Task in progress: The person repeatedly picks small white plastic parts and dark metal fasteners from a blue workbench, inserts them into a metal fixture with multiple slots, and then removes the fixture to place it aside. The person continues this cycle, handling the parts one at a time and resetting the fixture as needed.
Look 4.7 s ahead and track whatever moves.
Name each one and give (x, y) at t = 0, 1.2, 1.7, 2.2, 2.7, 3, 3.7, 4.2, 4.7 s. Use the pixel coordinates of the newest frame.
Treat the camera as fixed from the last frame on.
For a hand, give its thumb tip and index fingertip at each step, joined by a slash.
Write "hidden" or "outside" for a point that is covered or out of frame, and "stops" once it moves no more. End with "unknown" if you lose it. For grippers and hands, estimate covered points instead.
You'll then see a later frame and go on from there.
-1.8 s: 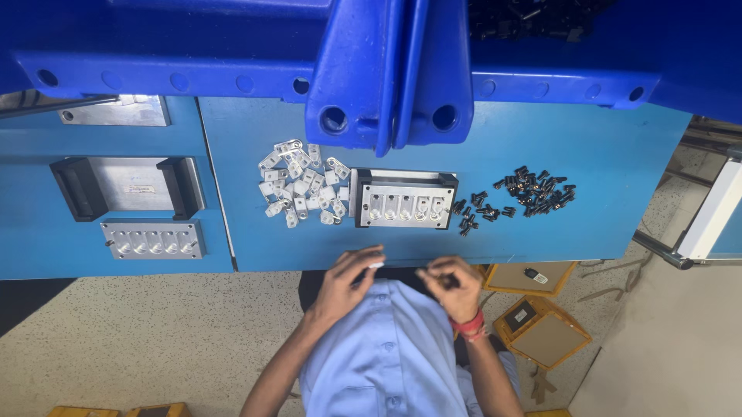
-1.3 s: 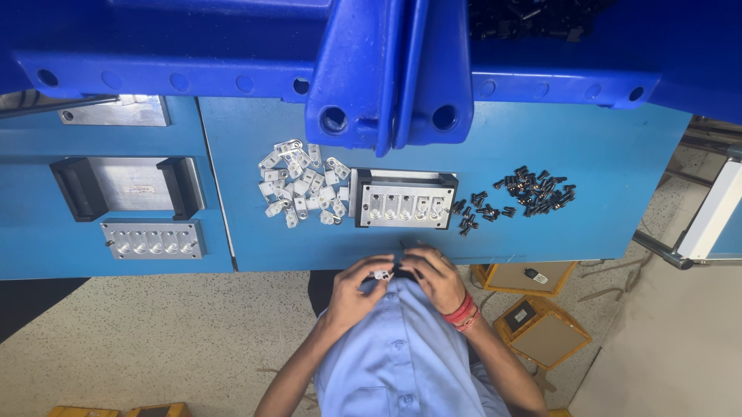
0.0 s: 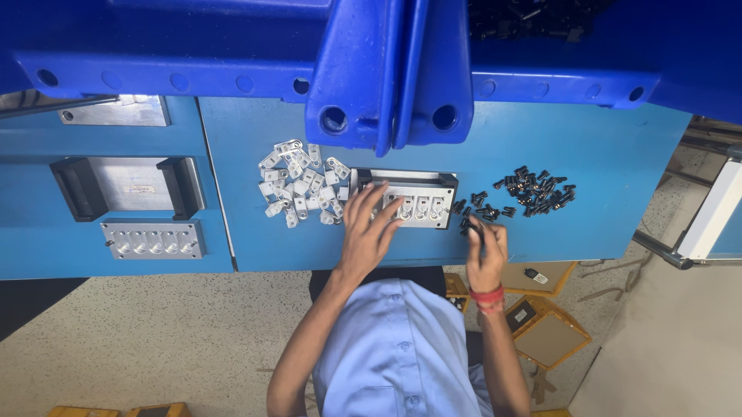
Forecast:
thin black hand tool: (477, 232) (410, 274) (407, 310) (407, 305) (414, 299) (437, 303) (459, 226) (444, 253) (454, 239)
small white plastic part: hidden (378, 276) (378, 268) (378, 265) (384, 266) (388, 251) (391, 207) stops
small white plastic part: hidden (338, 209) (338, 209) (338, 209) (338, 209) (338, 209) (337, 208) (350, 252) (377, 263)
left hand: (399, 224)/(398, 201) (385, 279)/(389, 261) (380, 273)/(390, 254) (376, 274)/(391, 256) (385, 271)/(396, 253) (387, 260)/(393, 236) (334, 230)/(339, 209) (362, 248)/(351, 248) (384, 271)/(387, 250)
right hand: (471, 229)/(472, 216) (387, 273)/(397, 264) (404, 321)/(398, 309) (401, 313)/(401, 305) (401, 298)/(402, 290) (424, 298)/(421, 294) (452, 225)/(461, 206) (420, 245)/(442, 231) (444, 227)/(450, 220)

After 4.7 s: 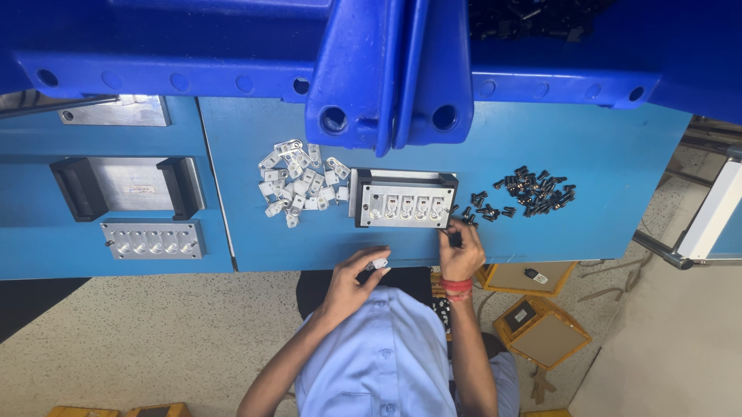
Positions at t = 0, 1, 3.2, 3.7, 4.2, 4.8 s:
metal five-slot fixture plate: (152, 240) (152, 240) (292, 273) (408, 202) stops
thin black hand tool: (454, 239) (412, 301) (461, 281) (469, 240) (442, 252) (414, 293)
small white plastic part: hidden hidden hidden (343, 194) (343, 200) (379, 267)
left hand: (384, 270)/(387, 250) (381, 275)/(391, 254) (322, 304)/(290, 246) (438, 244)/(436, 180) (344, 209)/(335, 205) (380, 263)/(391, 256)
right hand: (444, 227)/(451, 219) (401, 310)/(402, 296) (450, 279)/(442, 272) (447, 240)/(467, 216) (430, 243)/(437, 235) (394, 287)/(394, 277)

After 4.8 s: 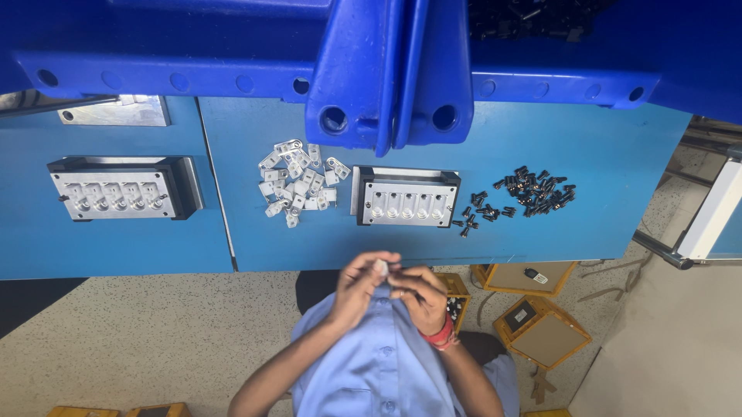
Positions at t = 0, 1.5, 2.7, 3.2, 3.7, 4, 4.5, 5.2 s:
thin black hand tool: (415, 294) (452, 302) (416, 289) (439, 313) (436, 315) (453, 296) (472, 229) (418, 292)
small white plastic part: (380, 268) (380, 208) stops
small white plastic part: hidden hidden (392, 283) (396, 271) (394, 254) (396, 206) stops
left hand: (381, 264)/(392, 257) (386, 221)/(380, 199) (391, 292)/(395, 271) (398, 275)/(405, 259) (395, 263)/(395, 244) (403, 216)/(395, 194) (365, 204)/(354, 181) (394, 285)/(397, 270)
right hand: (395, 288)/(395, 278) (433, 291)/(436, 285) (391, 290)/(405, 278) (426, 310)/(423, 304) (417, 316)/(423, 309) (442, 296)/(447, 290) (460, 219)/(469, 210) (394, 297)/(400, 288)

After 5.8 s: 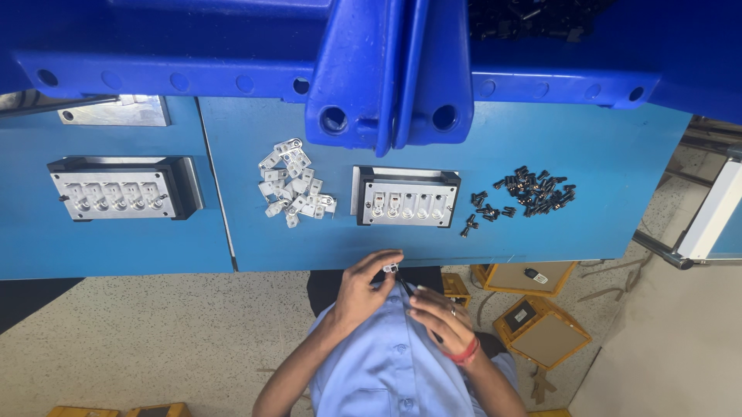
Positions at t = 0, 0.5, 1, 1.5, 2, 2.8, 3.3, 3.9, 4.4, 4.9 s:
thin black hand tool: (420, 308) (443, 317) (491, 278) (451, 259) (410, 282) (424, 314) (408, 318) (457, 218) (489, 247) (426, 298)
small white plastic part: (390, 268) (397, 247) (410, 205) stops
small white plastic part: hidden hidden hidden hidden (381, 272) (386, 273) (369, 273) (427, 205) stops
small white plastic part: hidden hidden hidden hidden hidden hidden hidden hidden (326, 213) (383, 268)
left hand: (390, 273)/(399, 255) (401, 257)/(400, 236) (346, 215)/(346, 189) (348, 239)/(352, 221) (384, 279)/(377, 272) (387, 278)/(395, 259) (377, 280)/(383, 259) (326, 230)/(321, 212) (348, 232)/(340, 219) (380, 275)/(391, 260)
right hand: (411, 319)/(413, 314) (428, 313)/(431, 308) (484, 263)/(483, 253) (436, 254)/(439, 247) (388, 284)/(393, 276) (410, 315)/(411, 307) (390, 314)/(386, 305) (420, 218)/(433, 195) (475, 237)/(486, 228) (401, 296)/(409, 292)

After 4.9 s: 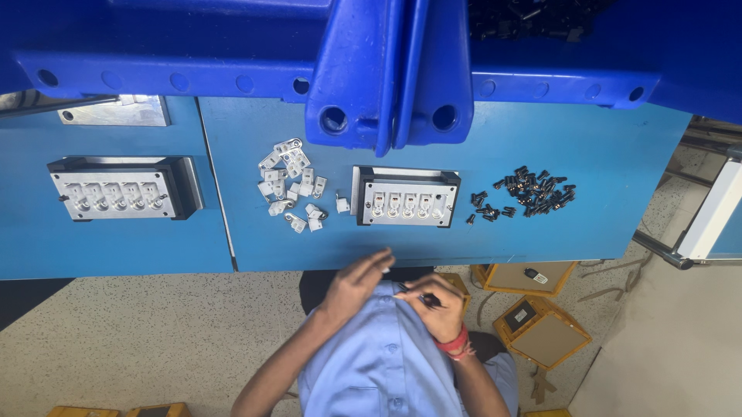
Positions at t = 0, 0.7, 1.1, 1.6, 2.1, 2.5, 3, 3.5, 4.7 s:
metal five-slot fixture plate: (408, 204) (408, 204) (408, 204) (408, 204) (134, 220) (121, 199) stops
metal five-slot fixture plate: hidden (154, 244) (154, 244) (154, 244) (154, 244) (151, 240) (262, 276) (409, 205) (408, 205)
thin black hand tool: (427, 299) (417, 314) (424, 304) (459, 216) (476, 263) (435, 267) (482, 264) (481, 238) (412, 282)
small white plastic part: (384, 269) (385, 276) (412, 295) (441, 205) hidden hidden hidden hidden hidden
left hand: (381, 275)/(391, 260) (386, 284)/(394, 266) (401, 338)/(408, 278) (399, 223)/(398, 210) (138, 238)/(124, 218) (189, 253)/(136, 221) (284, 301)/(253, 251) (453, 233)/(443, 174) (381, 272)/(383, 253)
right hand: (401, 296)/(409, 293) (403, 315)/(403, 303) (399, 306)/(416, 284) (431, 225)/(451, 193) (451, 259)/(467, 241) (414, 262)/(424, 243) (464, 250)/(471, 242) (463, 229)/(478, 221) (390, 280)/(395, 272)

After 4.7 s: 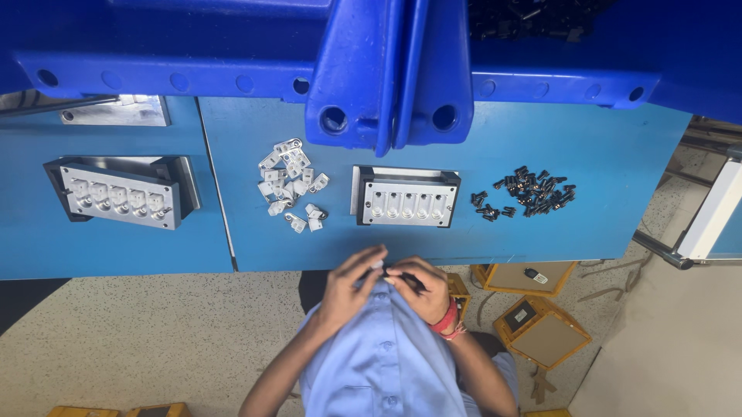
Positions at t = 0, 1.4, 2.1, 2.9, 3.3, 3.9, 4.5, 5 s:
thin black hand tool: (412, 281) (450, 308) (492, 227) (425, 290) (427, 287) (412, 305) (506, 283) (474, 253)
small white plastic part: (377, 264) (381, 222) (379, 205) stops
small white plastic part: (314, 212) (314, 212) (318, 213) (377, 267) (398, 280) (384, 271) (395, 205) (395, 205)
left hand: (380, 271)/(383, 252) (388, 235)/(383, 217) (336, 223)/(339, 208) (384, 276)/(379, 258) (399, 289)/(405, 270) (385, 279)/(394, 263) (383, 221)/(372, 195) (331, 238)/(318, 224)
right hand: (390, 279)/(395, 271) (438, 295)/(433, 294) (480, 219)/(491, 209) (405, 286)/(408, 277) (403, 284)/(410, 275) (404, 311)/(403, 303) (498, 269)/(493, 260) (454, 239)/(460, 232)

